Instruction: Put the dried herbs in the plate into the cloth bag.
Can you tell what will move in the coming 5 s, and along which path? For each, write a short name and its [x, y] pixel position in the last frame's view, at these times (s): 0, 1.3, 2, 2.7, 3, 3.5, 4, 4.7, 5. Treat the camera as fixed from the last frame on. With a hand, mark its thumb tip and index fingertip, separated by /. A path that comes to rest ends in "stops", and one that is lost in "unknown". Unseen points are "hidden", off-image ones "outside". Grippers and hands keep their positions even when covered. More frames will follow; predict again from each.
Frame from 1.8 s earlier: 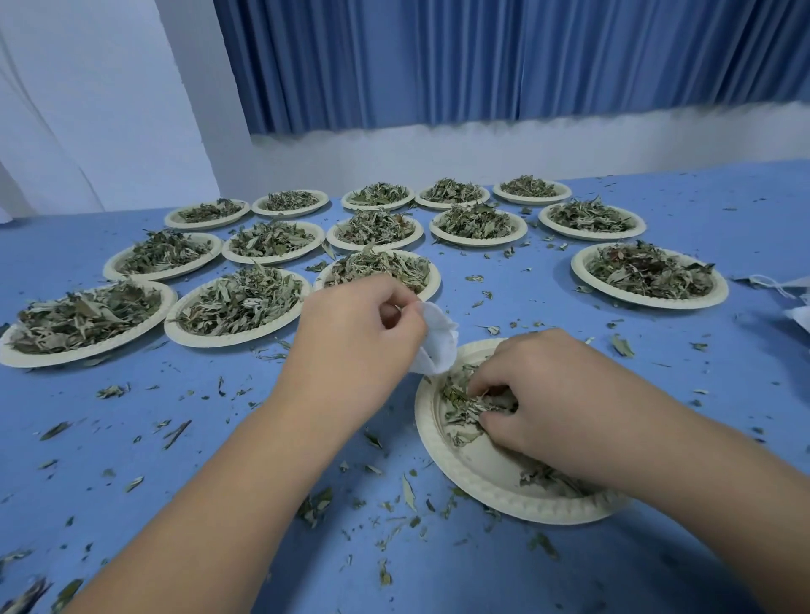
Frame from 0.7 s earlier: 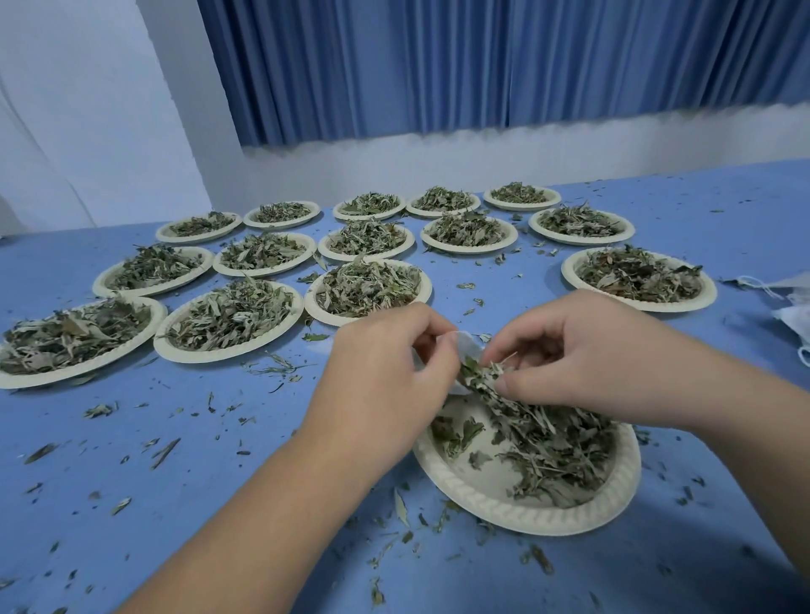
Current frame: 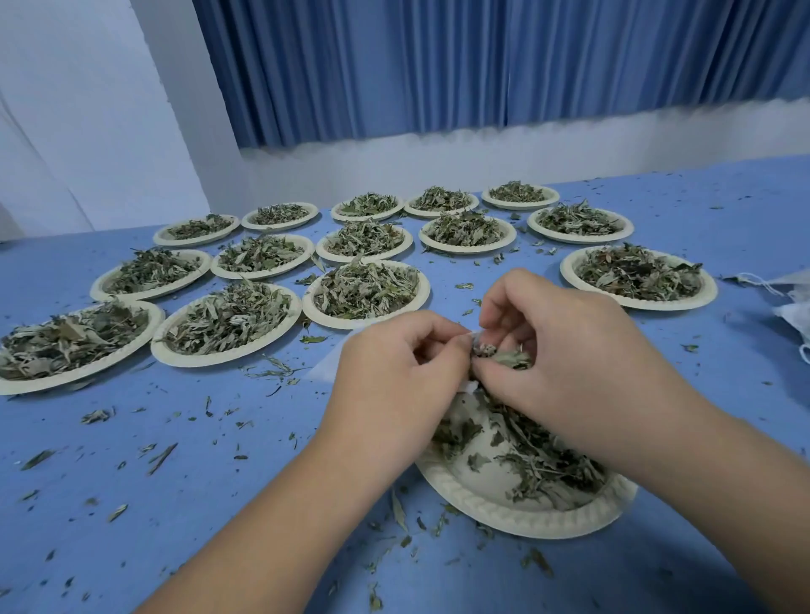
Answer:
white cloth drawstring bag: [466, 373] [446, 362] [456, 362] [453, 355] [459, 335] [479, 356] [481, 366] [473, 346] [521, 374]
handful of dried herbs: [502, 363] [487, 340] [483, 340] [465, 338] [462, 334] [493, 331] hidden hidden hidden
left hand: [468, 335]/[483, 349] [448, 313]/[466, 323] [455, 316]/[473, 326] [447, 308]/[465, 318] [438, 301]/[458, 309] [466, 316]/[488, 326] [478, 316]/[502, 323] [453, 302]/[470, 313] [515, 332]/[540, 345]
right hand: [470, 359]/[481, 331] [463, 351]/[454, 335] [479, 344]/[470, 338] [456, 350]/[467, 336] [469, 328]/[469, 291] [459, 344]/[474, 330] [463, 336]/[485, 328] [480, 340]/[504, 301] [495, 347]/[486, 334]

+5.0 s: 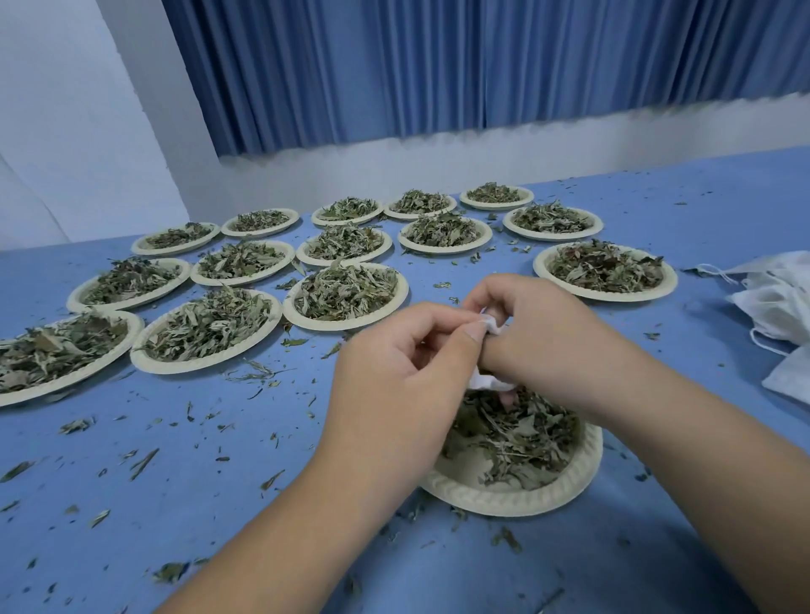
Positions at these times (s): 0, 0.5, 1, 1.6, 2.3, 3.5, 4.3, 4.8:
white cloth drawstring bag: [487, 363] [477, 366] [409, 318] [434, 341] [421, 334] [461, 367] [453, 361] [453, 363]
handful of dried herbs: hidden hidden [506, 385] [502, 389] [499, 377] [470, 348] [475, 369] [475, 369]
left hand: [478, 323]/[500, 334] [470, 320]/[494, 329] [380, 273]/[404, 277] [404, 303]/[427, 305] [385, 294]/[397, 298] [449, 328]/[467, 335] [438, 330]/[456, 343] [438, 331]/[456, 342]
right hand: [465, 340]/[456, 328] [454, 339]/[460, 336] [531, 393]/[493, 330] [477, 419]/[472, 367] [491, 377]/[494, 383] [452, 356]/[456, 356] [604, 507]/[585, 490] [612, 512]/[602, 510]

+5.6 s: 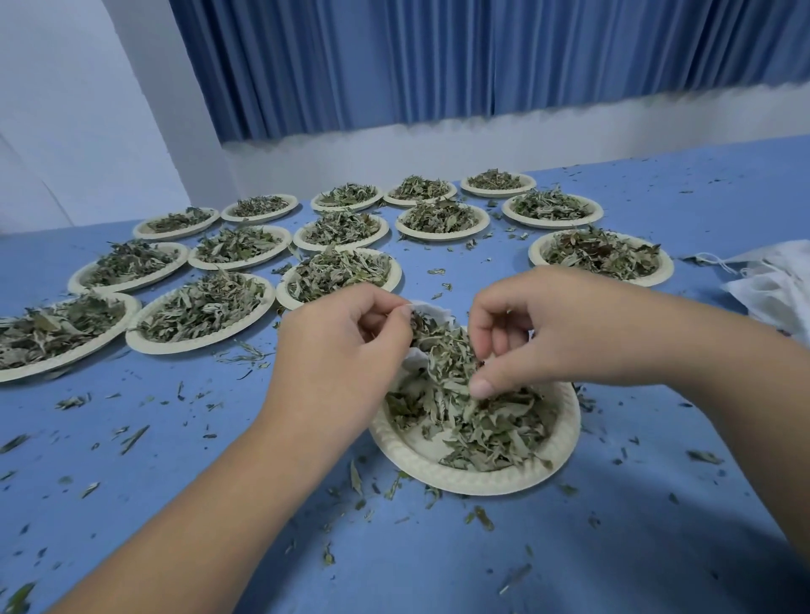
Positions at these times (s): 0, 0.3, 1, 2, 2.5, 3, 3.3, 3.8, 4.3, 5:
white cloth drawstring bag: [420, 339] [422, 334] [434, 343] [438, 358] [444, 359] [433, 339] [439, 345] [439, 351] [434, 347] [420, 352]
handful of dried herbs: [447, 354] [451, 353] [452, 333] [450, 334] [452, 333] [449, 324] [452, 328] [444, 333] [439, 328] [423, 332]
left hand: [407, 305]/[420, 319] [411, 310]/[424, 326] [426, 319]/[441, 325] [432, 315]/[449, 326] [440, 324]/[455, 332] [419, 301]/[431, 313] [433, 308]/[443, 319] [433, 306]/[447, 314] [424, 297]/[441, 309] [416, 290]/[433, 302]
right hand: [457, 399]/[470, 358] [423, 419]/[436, 314] [431, 361]/[442, 323] [436, 339]/[424, 334] [439, 337]/[453, 323] [445, 351]/[469, 315] [449, 330]/[469, 310] [440, 335]/[428, 324] [449, 324]/[426, 316] [425, 363]/[407, 351]

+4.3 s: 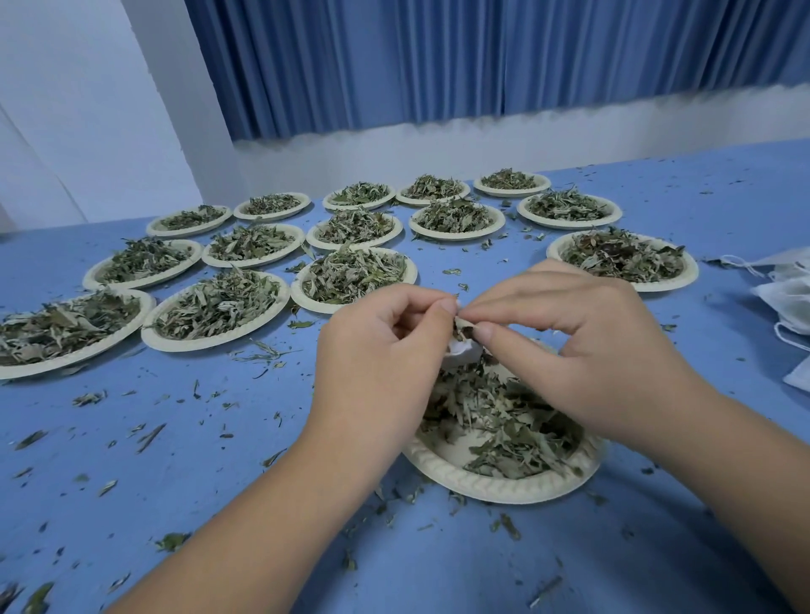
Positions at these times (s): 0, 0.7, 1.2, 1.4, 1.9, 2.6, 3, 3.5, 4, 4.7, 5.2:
white cloth drawstring bag: [459, 349] [446, 355] [445, 354] [442, 339] [455, 341] [449, 348] [459, 339] [423, 332] [433, 331] [429, 341] [427, 343]
left hand: [450, 297]/[468, 310] [442, 290]/[460, 302] [444, 294]/[465, 308] [426, 281]/[443, 301] [441, 286]/[458, 302] [444, 288]/[465, 302] [447, 288]/[467, 301] [420, 273]/[436, 287] [417, 277]/[432, 290] [423, 289]/[443, 293] [416, 286]/[434, 297]
right hand: [476, 325]/[452, 317] [453, 365]/[431, 353] [433, 377]/[445, 377] [464, 343]/[435, 302] [470, 325]/[465, 323] [436, 378]/[430, 378] [469, 362]/[426, 331] [426, 356]/[438, 363] [449, 324]/[434, 298] [417, 302]/[411, 305] [417, 300]/[408, 317]

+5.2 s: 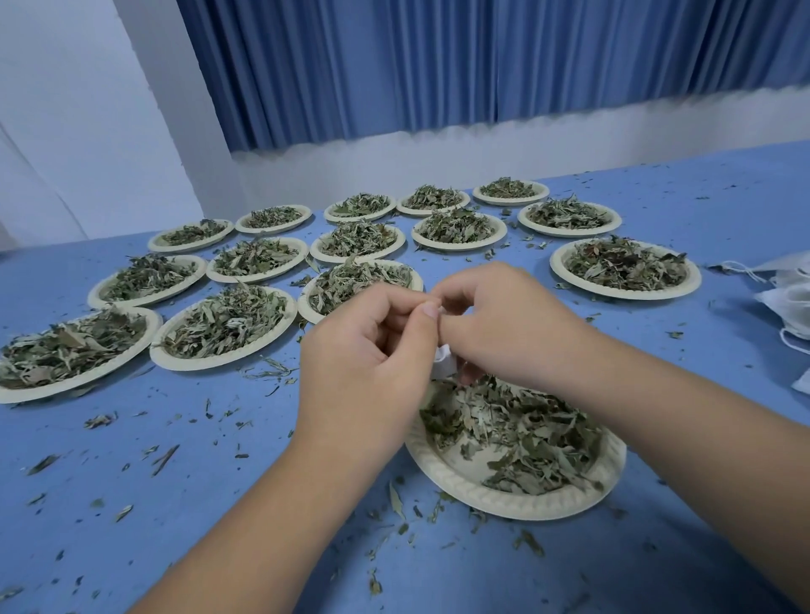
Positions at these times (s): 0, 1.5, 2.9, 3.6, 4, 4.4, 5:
white cloth drawstring bag: [443, 360] [444, 355] [459, 367] [481, 386] [490, 392] [485, 389] [483, 388]
handful of dried herbs: [547, 449] [547, 449] [555, 396] [521, 381] [518, 374] [518, 354] [510, 363]
left hand: [431, 304]/[451, 315] [426, 299]/[441, 309] [451, 327]/[461, 336] [479, 337]/[496, 352] [492, 343]/[511, 354] [487, 337]/[514, 339] [481, 335]/[500, 346]
right hand: [430, 316]/[421, 333] [444, 350]/[448, 342] [538, 418]/[512, 401] [502, 393]/[494, 392] [503, 376]/[505, 381] [493, 374]/[514, 365] [497, 360]/[514, 379]

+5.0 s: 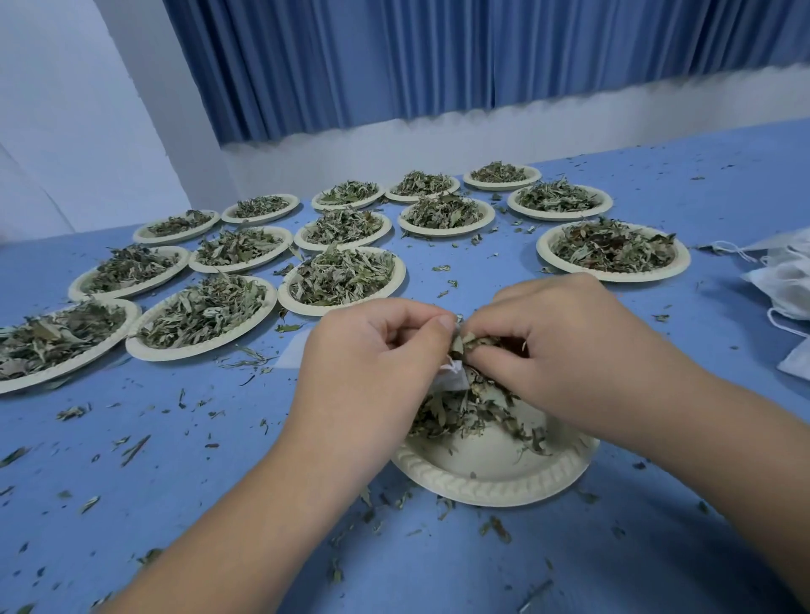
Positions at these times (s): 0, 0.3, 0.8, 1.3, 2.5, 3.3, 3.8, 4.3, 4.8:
white cloth drawstring bag: [449, 372] [444, 376] [444, 374] [450, 370] [437, 356] [433, 351] [381, 313] [360, 321] [374, 312]
handful of dried herbs: [481, 347] [475, 348] [458, 352] hidden hidden hidden hidden hidden hidden
handful of dried herbs: hidden hidden hidden [460, 412] [460, 412] [460, 412] [460, 412] [459, 422] [474, 423]
left hand: [448, 318]/[467, 328] [447, 318]/[465, 325] [443, 318]/[464, 327] [446, 318]/[469, 328] [428, 298]/[448, 320] [417, 289]/[437, 309] [359, 260]/[375, 268] [335, 266]/[376, 266] [327, 272]/[345, 279]
right hand: [465, 343]/[484, 362] [448, 366]/[440, 341] [450, 349]/[453, 339] [441, 352]/[454, 335] [440, 344]/[426, 334] [427, 323]/[429, 322] [452, 390]/[430, 326] [436, 478]/[407, 370] [445, 440]/[411, 418]

